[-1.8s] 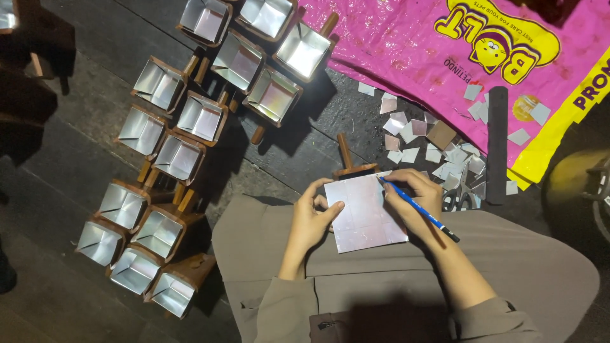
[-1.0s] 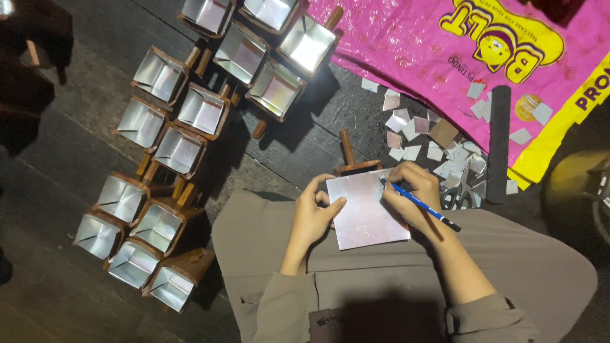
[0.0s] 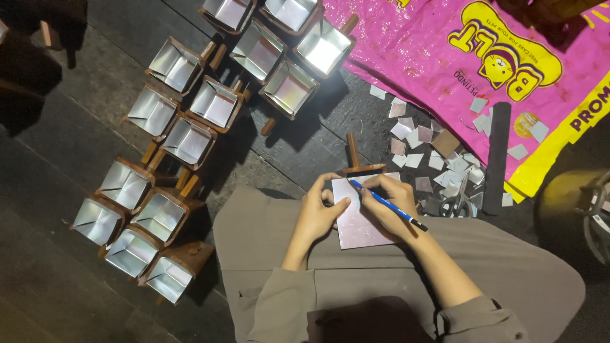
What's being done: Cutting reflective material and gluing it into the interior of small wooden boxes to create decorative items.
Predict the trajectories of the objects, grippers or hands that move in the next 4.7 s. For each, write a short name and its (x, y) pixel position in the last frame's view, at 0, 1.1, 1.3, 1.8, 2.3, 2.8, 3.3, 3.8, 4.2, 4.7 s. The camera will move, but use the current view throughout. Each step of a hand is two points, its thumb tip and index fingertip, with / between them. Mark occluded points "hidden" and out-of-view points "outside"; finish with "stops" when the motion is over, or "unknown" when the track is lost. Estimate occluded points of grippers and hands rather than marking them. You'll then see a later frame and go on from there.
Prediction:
square reflective metal sheet: (366, 213) (387, 152) (428, 140) (384, 202) (377, 214) (379, 213) (378, 211) (377, 211) (374, 211) (370, 213)
blue pencil: (388, 205) (458, 184) (495, 187) (450, 189) (433, 194) (460, 209) (436, 210) (433, 210) (443, 208) (395, 206)
small unlined wooden box: (362, 171) (364, 191) (375, 187) (350, 192) (378, 177) (380, 173) (380, 164) (378, 164) (373, 169) (370, 169)
left hand: (346, 201)/(338, 181) (364, 179)/(314, 141) (360, 175)/(336, 144) (340, 174)/(344, 170) (354, 203)/(347, 181) (354, 201)/(348, 181) (353, 201)/(347, 181) stops
right hand: (363, 192)/(363, 190) (437, 165)/(438, 161) (477, 160)/(478, 159) (419, 176)/(415, 177) (406, 183)/(401, 184) (444, 176)/(436, 165) (404, 187)/(406, 180) (400, 177)/(402, 182) (402, 183)/(406, 185) (362, 183)/(365, 184)

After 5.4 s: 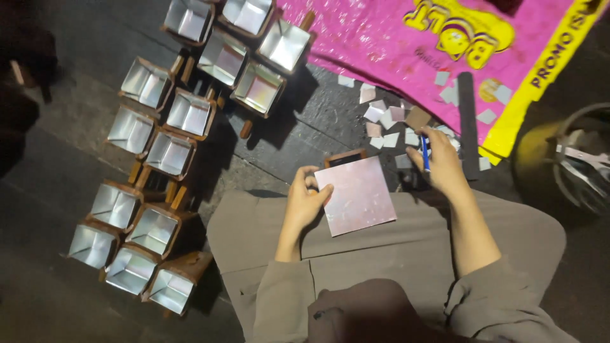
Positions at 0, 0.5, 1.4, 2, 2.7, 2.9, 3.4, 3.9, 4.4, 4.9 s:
square reflective metal sheet: (356, 196) (350, 163) (315, 136) (322, 138) (332, 140) (334, 140) (321, 138) (332, 136) (337, 136) (339, 136)
black-handled scissors: (441, 172) (440, 171) (370, 197) (370, 197) (373, 193) (373, 191) (374, 200) (369, 195) (368, 200) (369, 200)
small unlined wooden box: (345, 160) (344, 167) (343, 184) stops
left hand: (330, 189)/(317, 172) (338, 176)/(309, 158) (320, 167)/(318, 161) (327, 166)/(330, 163) (334, 168)/(340, 166) (336, 167)/(342, 165) (320, 164)/(320, 164) (336, 172)/(333, 164) stops
right hand: (410, 150)/(418, 132) (438, 184)/(448, 173) (370, 209)/(362, 187) (368, 208)/(361, 186) (373, 205)/(367, 182) (374, 204)/(367, 181) (381, 213)/(365, 193) (376, 211)/(362, 191) (373, 215)/(358, 193) (374, 214)/(358, 194)

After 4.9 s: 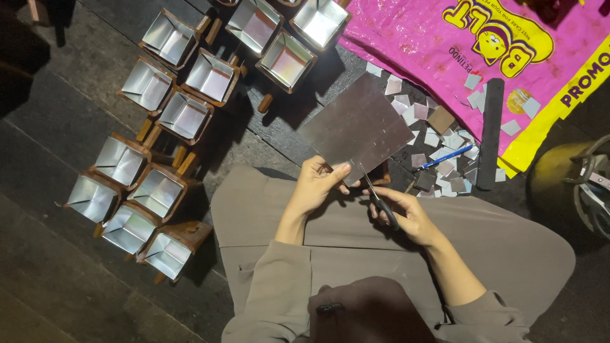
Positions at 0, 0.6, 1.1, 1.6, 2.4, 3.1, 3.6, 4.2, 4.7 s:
square reflective metal sheet: (356, 129) (359, 130) (359, 130) (363, 134) (376, 135) (355, 119) (352, 120) (331, 129) (333, 129)
black-handled scissors: (376, 198) (376, 198) (375, 197) (375, 195) (401, 183) (438, 179) (398, 186) (379, 193) (376, 192)
left hand: (347, 169)/(347, 160) (349, 170)/(349, 162) (349, 169)/(349, 160) (348, 172)/(348, 169) (367, 175)/(361, 184) (337, 154)/(345, 162) (337, 151)/(336, 151) (344, 150)/(340, 160) (349, 151)/(348, 157)
right hand: (381, 213)/(366, 190) (380, 213)/(369, 190) (378, 213)/(372, 193) (378, 213)/(373, 190) (387, 180)/(402, 168) (430, 180)/(424, 165) (389, 202)/(388, 177) (380, 208)/(369, 188) (372, 208)/(366, 184)

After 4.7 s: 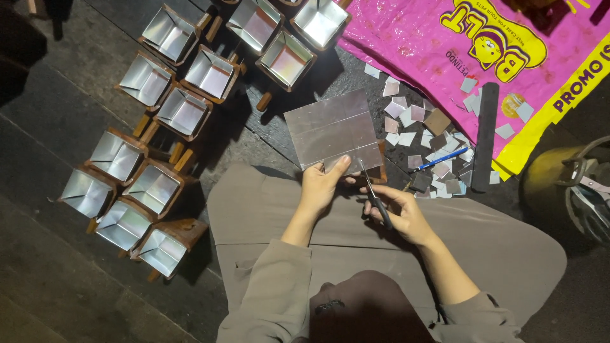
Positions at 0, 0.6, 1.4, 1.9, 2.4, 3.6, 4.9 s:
square reflective metal sheet: (333, 132) (331, 133) (343, 137) (332, 133) (357, 123) (365, 126) (375, 133)
left hand: (349, 154)/(347, 160) (348, 156)/(346, 161) (358, 164)/(357, 164) (346, 146)/(333, 159) (344, 155)/(339, 153) (348, 162)/(345, 161) (353, 169)/(352, 163)
right hand: (370, 211)/(365, 187) (371, 210)/(365, 187) (370, 205)/(366, 183) (382, 209)/(366, 192) (374, 206)/(368, 186) stops

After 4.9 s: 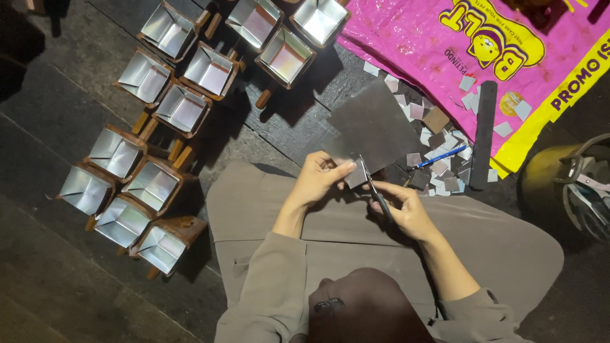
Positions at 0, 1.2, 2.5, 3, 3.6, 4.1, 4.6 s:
square reflective metal sheet: (372, 131) (396, 140) (346, 117) (333, 121) (338, 126) stops
black-handled scissors: (374, 191) (411, 186) (381, 183) (373, 186) stops
left hand: (350, 167)/(349, 161) (373, 174)/(374, 176) (335, 147)/(330, 143) (353, 148)/(349, 155) (358, 154)/(353, 157) stops
right hand: (371, 207)/(367, 185) (402, 174)/(405, 177) (377, 200)/(374, 176) (375, 200)/(369, 179) (375, 202)/(365, 181) (372, 202)/(367, 179) (371, 200)/(367, 176)

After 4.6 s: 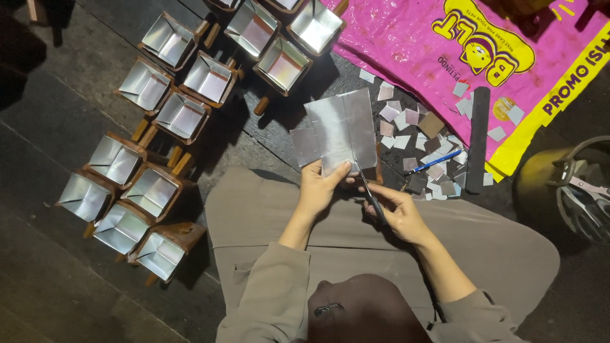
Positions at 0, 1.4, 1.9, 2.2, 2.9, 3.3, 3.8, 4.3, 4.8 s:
square reflective metal sheet: (337, 133) (361, 131) (363, 130) (363, 130) (371, 139) (378, 147) (380, 149) (355, 121) (350, 116)
black-handled scissors: (370, 195) (374, 199) (371, 198) (370, 196) (372, 193) (374, 194) (380, 195) (373, 193) (423, 170)
left hand: (350, 162)/(348, 164) (342, 160)/(342, 154) (343, 159)/(342, 153) (341, 159)/(341, 155) (349, 168)/(347, 164) (354, 171)/(352, 175) (356, 177)/(358, 176) (340, 148)/(342, 155) (333, 146)/(335, 154)
right hand: (368, 206)/(364, 183) (371, 209)/(363, 189) (369, 210)/(361, 189) (369, 210)/(362, 189) (369, 207)/(366, 186) (371, 208)/(366, 188) (380, 210)/(368, 198) (372, 211)/(367, 187) (415, 180)/(410, 162)

